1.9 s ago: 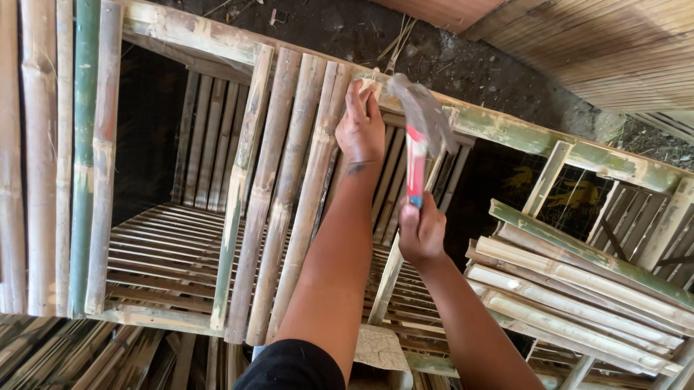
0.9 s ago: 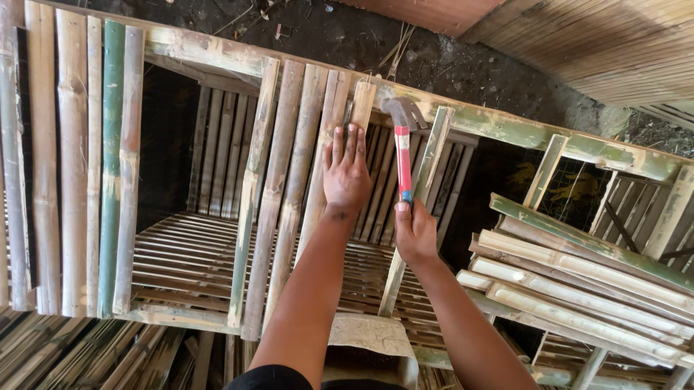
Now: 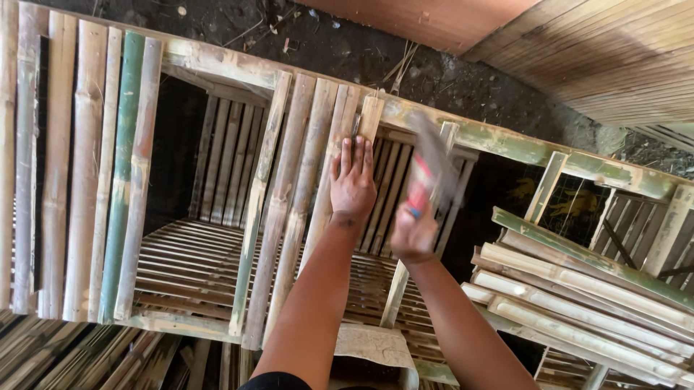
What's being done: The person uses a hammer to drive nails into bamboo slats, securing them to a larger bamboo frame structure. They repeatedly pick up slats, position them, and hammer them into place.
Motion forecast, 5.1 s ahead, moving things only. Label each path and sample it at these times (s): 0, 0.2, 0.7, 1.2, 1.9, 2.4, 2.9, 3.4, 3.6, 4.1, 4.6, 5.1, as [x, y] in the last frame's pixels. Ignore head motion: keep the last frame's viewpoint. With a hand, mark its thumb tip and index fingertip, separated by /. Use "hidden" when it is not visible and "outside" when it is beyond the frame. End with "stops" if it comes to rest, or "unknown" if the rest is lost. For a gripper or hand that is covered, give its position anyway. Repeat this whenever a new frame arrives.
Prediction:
claw hammer with red handle: [423, 173] [412, 142] [427, 169] [426, 262] [373, 309] [375, 326] [374, 309] [398, 339] [394, 338] [345, 298] [372, 319] [359, 305]
tan bamboo slat: [347, 206] [344, 207] [353, 208] [353, 208] [353, 208] [354, 216] [349, 215] [340, 232] [341, 221] [339, 220] [334, 224] [337, 236]
left hand: [364, 171]/[366, 143] [363, 170]/[364, 140] [405, 380]/[406, 375] [393, 377]/[397, 352] [317, 354]/[315, 350] [320, 308]/[316, 307] [323, 317]/[312, 315] [319, 315]/[287, 315] [320, 313]/[294, 305] [318, 314]/[293, 306] [317, 308]/[291, 304] [327, 314]/[296, 310]
right hand: [408, 213]/[409, 201] [402, 195]/[402, 193] [426, 221]/[426, 229] [436, 305]/[439, 304] [400, 341]/[402, 329] [395, 359]/[398, 353] [404, 340]/[414, 335] [408, 373]/[402, 360] [405, 375]/[391, 341] [374, 325]/[385, 323] [390, 349]/[383, 338] [390, 324]/[400, 316]

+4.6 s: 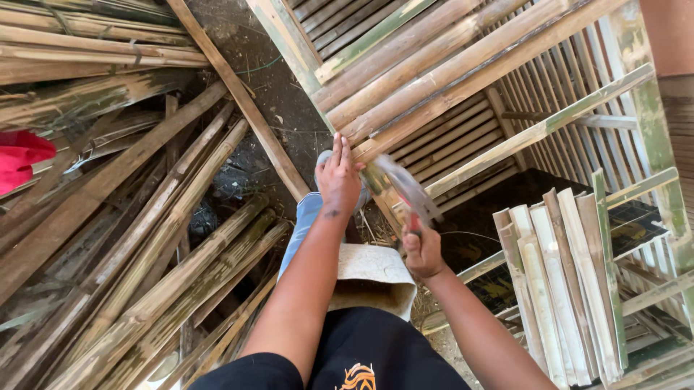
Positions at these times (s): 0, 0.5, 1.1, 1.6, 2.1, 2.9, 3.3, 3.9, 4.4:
claw hammer with red handle: [409, 203] [389, 192] [476, 298] [490, 318] [471, 294] [442, 278] stops
tan bamboo slat: [477, 78] [477, 93] stops
reddish bamboo slat with cream underside: [545, 312] [545, 312] [545, 312] [542, 304] [590, 207] [484, 120] stops
left hand: [358, 162]/[344, 137] [358, 176]/[339, 150] [504, 263]/[512, 251] [513, 262]/[521, 257] [453, 210]/[456, 196] [408, 167]/[410, 155] [404, 168]/[406, 164] stops
right hand: [408, 236]/[403, 226] [405, 225]/[415, 227] [462, 315]/[461, 318] [476, 336]/[473, 337] [461, 314]/[463, 316] [430, 299]/[433, 305] [429, 298]/[431, 304] stops

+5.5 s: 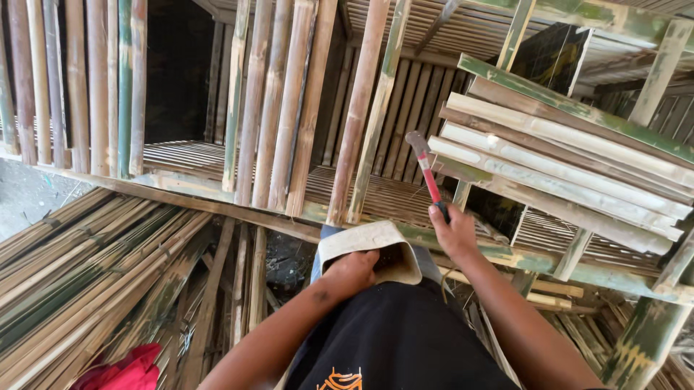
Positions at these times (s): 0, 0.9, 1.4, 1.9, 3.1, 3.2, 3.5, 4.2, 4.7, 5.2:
claw hammer with red handle: [427, 175] outside outside outside [382, 126] [375, 140] [346, 176] [327, 187] [320, 193] [311, 194]
reddish bamboo slat with cream underside: [357, 108] [325, 86] [324, 77] [326, 73] [322, 73] [322, 73] [322, 73] [320, 87] [328, 87] [322, 97]
left hand: [370, 271]/[372, 258] outside outside outside [382, 228]/[381, 219] [378, 233]/[376, 222] [381, 269]/[381, 256] [289, 193]/[284, 191] [297, 192]/[292, 190] [305, 205]/[288, 199]
right hand: [429, 207]/[438, 213] [379, 38]/[388, 57] [374, 20]/[379, 37] [382, 23]/[385, 25] [390, 153]/[400, 148] [385, 166]/[395, 163] [363, 194]/[375, 189] [349, 218]/[354, 211] [343, 213]/[355, 210] [338, 221]/[346, 220]

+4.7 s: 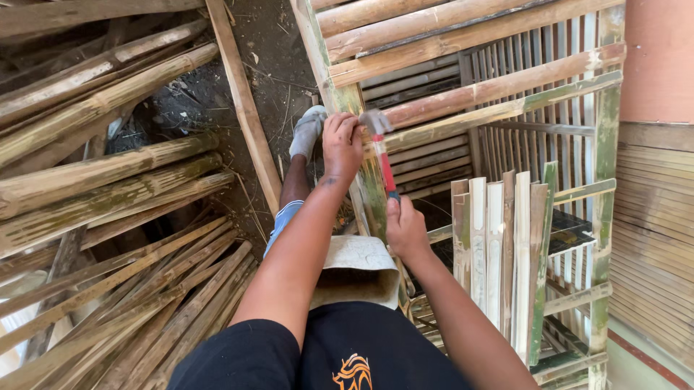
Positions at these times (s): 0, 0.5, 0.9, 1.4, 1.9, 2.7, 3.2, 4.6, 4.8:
claw hammer with red handle: [383, 157] [396, 159] [417, 175] [381, 166] [440, 261] [417, 298] [463, 322] [445, 226] [428, 230]
reddish bamboo slat with cream underside: [493, 89] [476, 86] [473, 89] [465, 81] [502, 72] stops
grey-green bamboo slat: [461, 249] [461, 249] [461, 249] [461, 249] [461, 249] [459, 275] [461, 262] [456, 55] [459, 63]
left hand: [360, 128]/[359, 122] [346, 144]/[341, 121] [343, 142]/[337, 119] [334, 139]/[327, 116] [404, 156]/[414, 137] [438, 240]/[457, 237] [456, 242]/[474, 239] [395, 78]/[397, 68] [403, 86]/[405, 76]
right hand: [390, 199]/[393, 203] [399, 213]/[394, 213] [406, 224]/[397, 219] [387, 208]/[385, 197] [432, 263]/[432, 262] [407, 307]/[405, 309] [459, 325]/[483, 322] [426, 221]/[425, 218] [411, 225]/[409, 224]

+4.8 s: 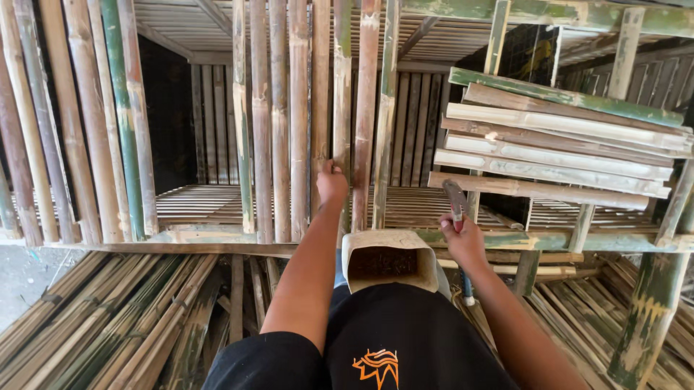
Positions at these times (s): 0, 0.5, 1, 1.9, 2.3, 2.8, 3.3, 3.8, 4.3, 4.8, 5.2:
claw hammer with red handle: [457, 208] [477, 217] [515, 216] [529, 206] [528, 194] [477, 187] [444, 203] [438, 206] [419, 189] [406, 157] [359, 80]
grey-green bamboo slat: [342, 108] [450, 85] [550, 171] [524, 193] stops
brown bamboo slat with pale knot: [555, 143] [555, 143] [555, 143] [524, 122] [501, 164] [323, 112] [315, 114] [332, 132] [344, 136] stops
left hand: [338, 166]/[332, 158] [400, 166]/[392, 139] [486, 161]/[496, 142] [459, 144]/[471, 132] [442, 173]/[436, 167] [315, 182]/[308, 178] [317, 167]/[310, 160] [331, 160]/[325, 153] [370, 267]/[375, 263] [348, 278]/[354, 271] [317, 154]/[318, 148]
right hand: [442, 222]/[443, 221] [468, 230]/[468, 226] [504, 224]/[504, 221] [522, 212]/[522, 214] [519, 204]/[522, 202] [466, 198]/[465, 198] [432, 215]/[431, 214] [425, 216]/[424, 216] [412, 201]/[421, 200] [405, 187]/[408, 191] [373, 125]/[373, 138]

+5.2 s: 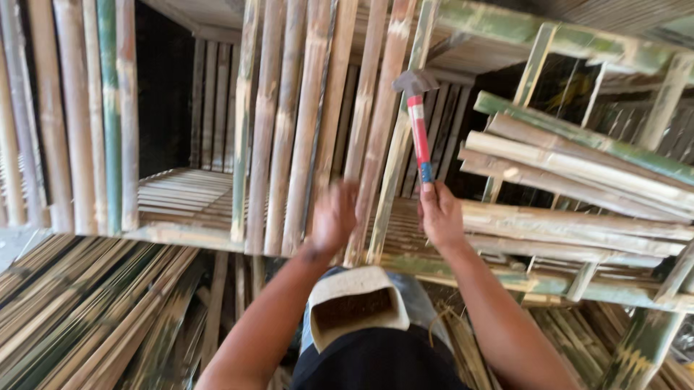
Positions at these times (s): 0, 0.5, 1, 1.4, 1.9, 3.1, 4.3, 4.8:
claw hammer with red handle: [419, 128] [403, 59] [378, 41] [391, 34] [414, 133] [384, 29] [400, 212] [408, 242]
brown bamboo slat with pale knot: [361, 119] [340, 88] [336, 102] [339, 98] [337, 133] [343, 120] [333, 179] [333, 179]
left hand: [351, 194]/[354, 187] [350, 13]/[347, 3] [355, 11]/[350, 8] [355, 10]/[351, 4] [347, 84]/[339, 81] [353, 88]/[344, 86] [378, 328]/[373, 326] [393, 363]/[387, 354]
right hand: [425, 183]/[418, 193] [405, 113]/[405, 126] [387, 93]/[396, 104] [397, 84]/[405, 97] [413, 177]/[411, 193] [388, 81]/[399, 89] [417, 245]/[424, 242] [429, 271]/[438, 265]

